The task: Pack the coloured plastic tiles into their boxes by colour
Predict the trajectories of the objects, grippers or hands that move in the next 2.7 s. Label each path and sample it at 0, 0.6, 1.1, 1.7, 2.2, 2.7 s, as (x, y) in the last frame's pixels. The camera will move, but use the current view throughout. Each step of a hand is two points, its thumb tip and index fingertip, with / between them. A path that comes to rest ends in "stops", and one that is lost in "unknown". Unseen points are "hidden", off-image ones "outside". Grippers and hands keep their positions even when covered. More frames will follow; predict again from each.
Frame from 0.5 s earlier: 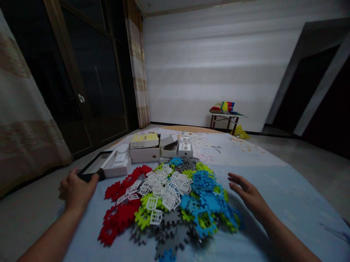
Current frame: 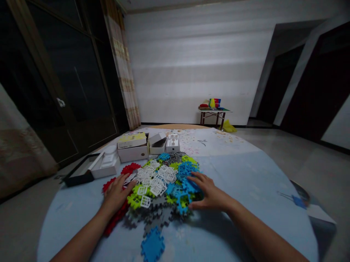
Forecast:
bunch of blue tiles: (185, 185) (184, 177) (185, 185) (181, 186) (179, 183) (180, 182)
bunch of white lattice tiles: (155, 178) (166, 173) (158, 171) stops
bunch of red tiles: (118, 193) (130, 183) (133, 195) (134, 196) (126, 178) (128, 193)
bunch of lime green tiles: (148, 194) (166, 187) (166, 193) stops
left hand: (134, 182)/(130, 176) (163, 169)/(162, 165) (122, 167)/(126, 166) (123, 171)/(127, 171) (153, 185)/(156, 173) (165, 241)/(178, 207)
right hand: (192, 209)/(188, 178) (185, 186)/(183, 172) (187, 166)/(189, 158) (179, 160)/(179, 157) (169, 159)/(172, 157) (194, 167)/(195, 164)

